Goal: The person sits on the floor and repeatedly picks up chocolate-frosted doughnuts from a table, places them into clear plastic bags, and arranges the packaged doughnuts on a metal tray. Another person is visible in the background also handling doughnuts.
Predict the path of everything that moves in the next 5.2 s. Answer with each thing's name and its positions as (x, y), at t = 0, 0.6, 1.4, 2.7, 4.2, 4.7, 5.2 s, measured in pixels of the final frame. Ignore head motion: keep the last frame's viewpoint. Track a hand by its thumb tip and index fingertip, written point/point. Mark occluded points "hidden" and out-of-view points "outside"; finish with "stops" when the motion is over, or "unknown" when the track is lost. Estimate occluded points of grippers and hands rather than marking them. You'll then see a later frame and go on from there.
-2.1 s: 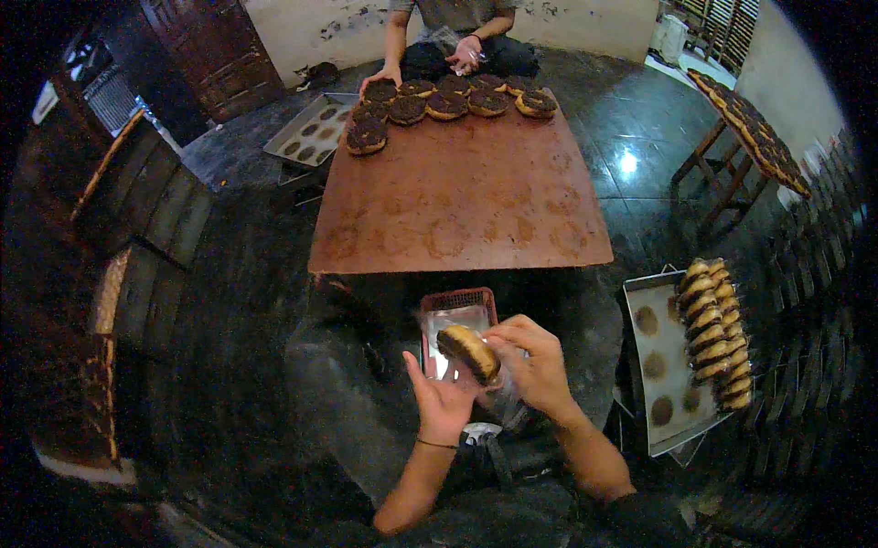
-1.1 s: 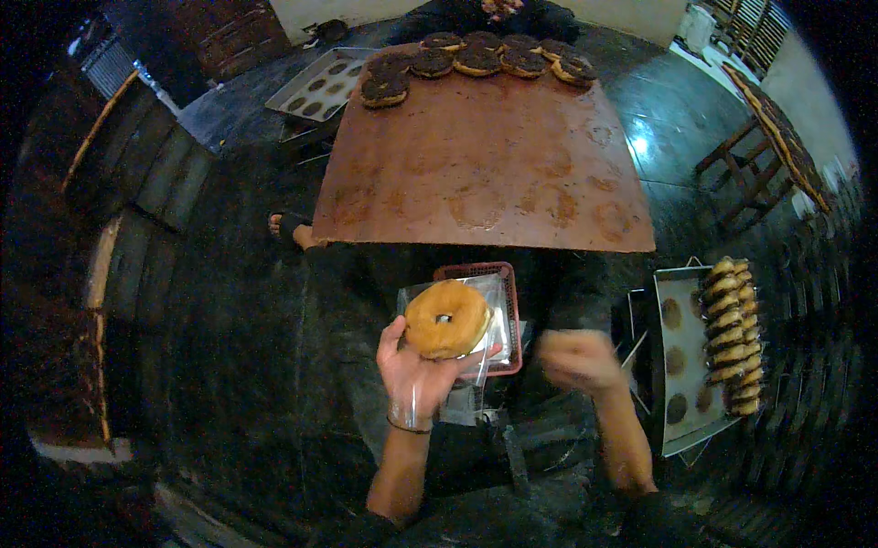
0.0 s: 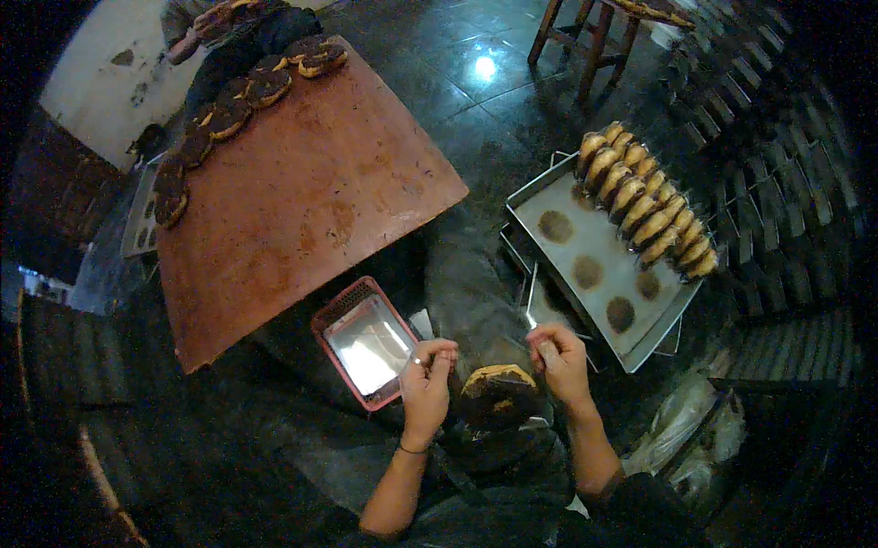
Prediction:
chocolate doughnut in clear bag: (497, 396) (457, 343) (588, 314) (664, 271) stops
clear plastic bag: hidden hidden hidden (357, 354) (377, 426) (311, 451) (271, 454)
left hand: (450, 352)/(449, 346) (427, 378)/(416, 368) (502, 358)/(506, 339) (421, 396)/(402, 376) (298, 407)/(311, 351) (268, 462)/(270, 413) (243, 479)/(236, 456)
right hand: (531, 342)/(532, 330) (503, 367)/(505, 362) (613, 320)/(597, 300) (351, 355)/(354, 340) (414, 456)/(367, 442) (351, 470)/(310, 450) (188, 218)/(186, 156)

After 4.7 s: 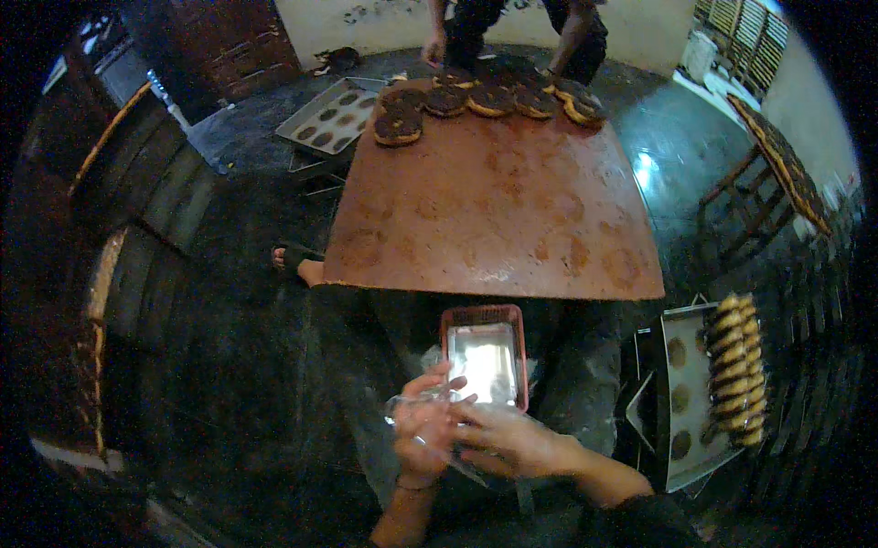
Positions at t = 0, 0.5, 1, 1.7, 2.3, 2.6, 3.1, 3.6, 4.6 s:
chocolate-frosted doughnut: (398, 127) (393, 127) (426, 162) (457, 373) (456, 360) (446, 354) (453, 371) (524, 401) (590, 439)
clear plastic bag: (453, 432) (353, 408) (398, 371) (461, 370) (452, 357) (446, 359) (451, 377) (524, 403) (591, 429)
left hand: (404, 421)/(426, 376) (295, 410)/(306, 385) (362, 372)/(385, 356) (396, 378)/(419, 342) (395, 366)/(450, 337) (403, 369)/(432, 329) (411, 370)/(454, 343) (449, 378)/(506, 367) (580, 398)/(578, 386)
right hand: (471, 465)/(449, 429) (400, 151)/(433, 100) (435, 178)/(473, 122) (480, 415)/(524, 331) (466, 431)/(458, 419) (466, 451)/(462, 433) (541, 477)/(543, 467) (549, 412)/(556, 397) (624, 417)/(625, 415)

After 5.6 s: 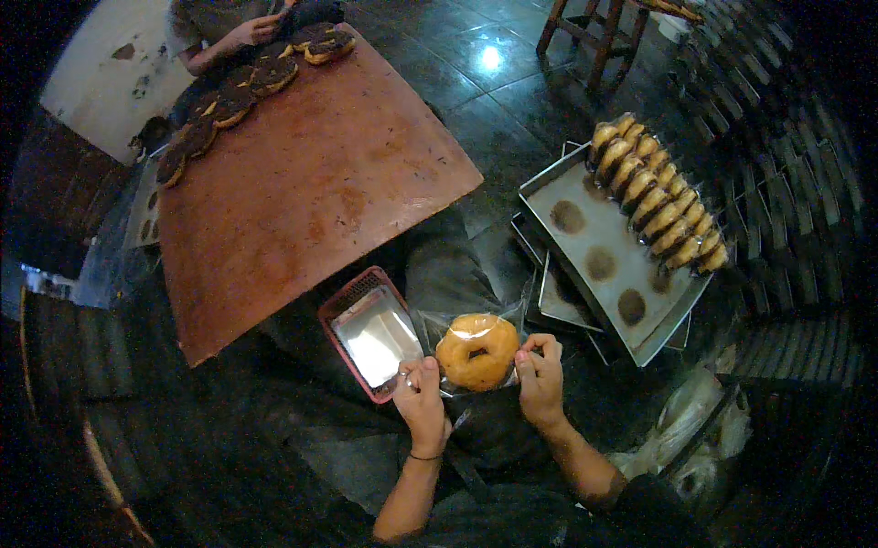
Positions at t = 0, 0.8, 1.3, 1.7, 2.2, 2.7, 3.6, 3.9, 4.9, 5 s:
chocolate-frosted doughnut: (477, 352) (706, 290) (694, 265) (690, 274) stops
chocolate-frosted doughnut: (329, 48) (329, 48) (329, 48) (329, 48) (329, 48) (329, 48) (329, 48) (329, 48) (305, 128) (309, 245)
clear plastic bag: (476, 347) (707, 288) (694, 265) (690, 274) stops
clear plastic bag: hidden hidden hidden hidden hidden (388, 341) (335, 428) (319, 404) (319, 365) (322, 361)
left hand: (433, 359)/(424, 371) (394, 357)/(396, 347) (391, 376)/(392, 366) (404, 377)/(402, 369) (410, 376)/(408, 366) (411, 368)/(412, 359) (312, 482)/(302, 370) (275, 421)/(270, 384) (291, 379)/(307, 356) (291, 370)/(308, 347)
right hand: (519, 354)/(518, 358) (702, 283)/(711, 292) (685, 258)/(705, 269) (501, 309)/(501, 287) (383, 339)/(367, 312) (386, 332)/(384, 325) (376, 469)/(331, 419) (371, 414)/(335, 395) (323, 118)/(362, 72) (344, 230)/(364, 140)

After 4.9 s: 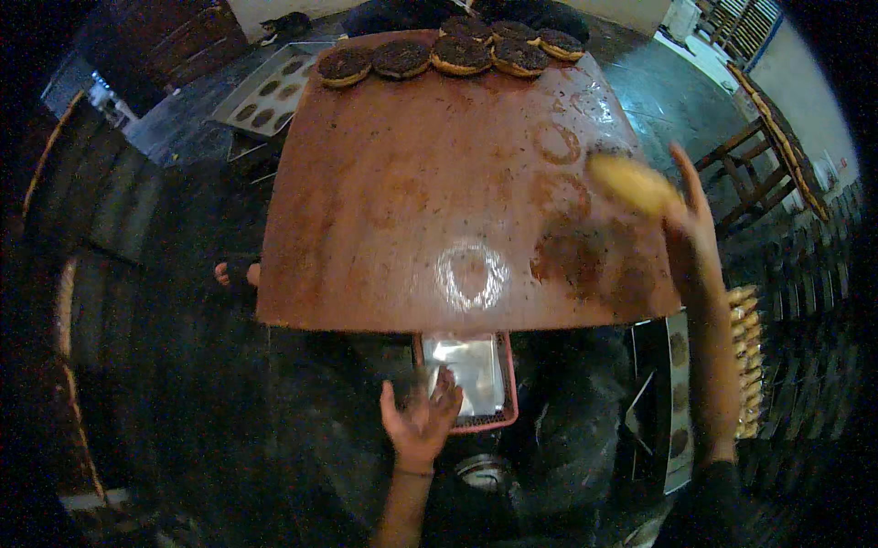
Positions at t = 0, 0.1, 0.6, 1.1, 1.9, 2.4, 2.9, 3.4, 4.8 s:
chocolate-frosted doughnut: (632, 185) (647, 349) (558, 494) (544, 539) (441, 422) (416, 395) (422, 424) (442, 446) (612, 483)
clear plastic bag: (428, 388) (441, 390) (420, 437) (430, 460) (439, 427) (421, 419) (435, 442) (440, 459) (613, 477)
left hand: (383, 386)/(419, 373) (396, 381)/(434, 369) (350, 469)/(381, 414) (353, 461)/(409, 428) (392, 422)/(439, 394) (367, 450)/(402, 366) (393, 464)/(414, 395) (384, 447)/(447, 413) (583, 457)/(582, 456)
right hand: (663, 197)/(663, 152) (695, 369)/(676, 247) (576, 532)/(631, 399) outside/(596, 433) (471, 453)/(463, 436) (512, 514)/(495, 495) (466, 517)/(466, 507) (530, 452)/(527, 438) (658, 464)/(644, 454)

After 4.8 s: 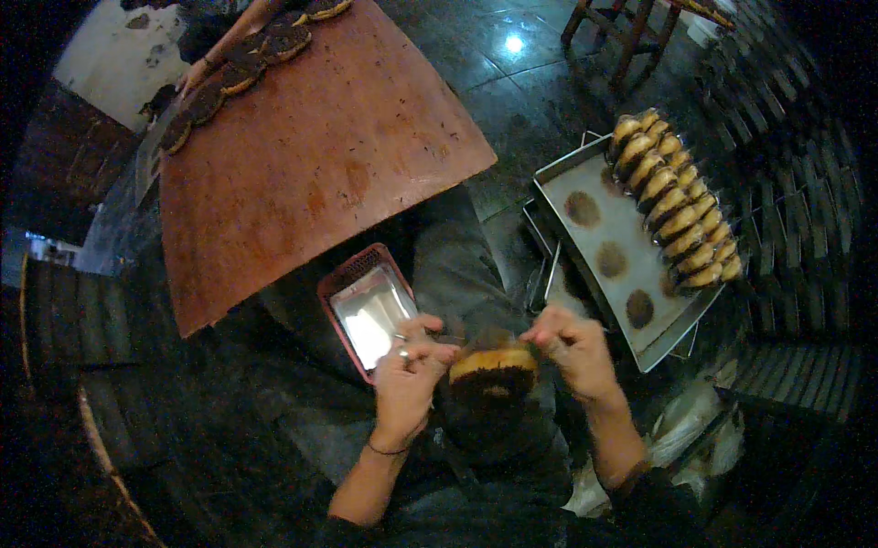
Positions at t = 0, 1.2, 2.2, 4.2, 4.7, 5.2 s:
chocolate-frosted doughnut: (492, 378) (696, 323) (707, 290) stops
clear plastic bag: (492, 371) (698, 324) (707, 290) stops
left hand: (449, 357)/(449, 357) (469, 363)/(479, 344) (391, 351)/(395, 340) (355, 368)/(357, 358) (403, 365)/(395, 348) (434, 375)/(418, 350)
right hand: (536, 341)/(525, 334) (686, 331)/(693, 316) (708, 298)/(714, 298) (633, 276)/(629, 272) (473, 322)/(468, 315) (389, 315)/(376, 290)

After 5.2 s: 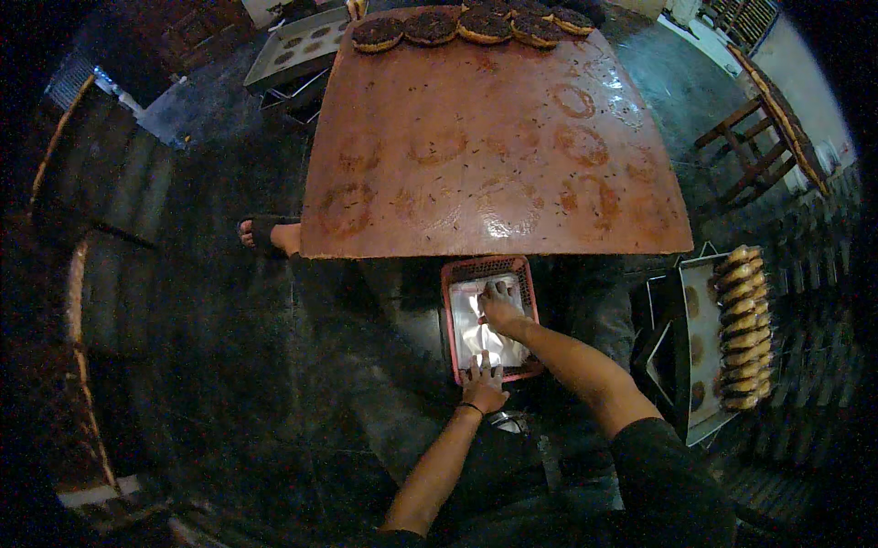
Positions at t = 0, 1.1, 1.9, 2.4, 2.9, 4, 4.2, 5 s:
chocolate-frosted doughnut: (535, 32) (535, 32) (535, 32) (535, 32) (558, 27) (529, 356) (520, 372) (524, 340)
clear plastic bag: (487, 326) (542, 433) (559, 334) (361, 343) (468, 355) (531, 364) (541, 383) (535, 361)
left hand: (515, 394)/(508, 364) (484, 530)/(558, 368) (486, 385)/(490, 291) (269, 393)/(267, 343) (372, 346)/(405, 319) (433, 359)/(473, 316) (430, 379)/(478, 322) (505, 372)/(530, 322)
right hand: (492, 319)/(491, 291) (533, 472)/(555, 407) (524, 392)/(501, 352) (587, 141)/(582, 118) (557, 35)/(600, 15) (559, 411)/(616, 312) (583, 391)/(608, 335) (545, 451)/(547, 439)

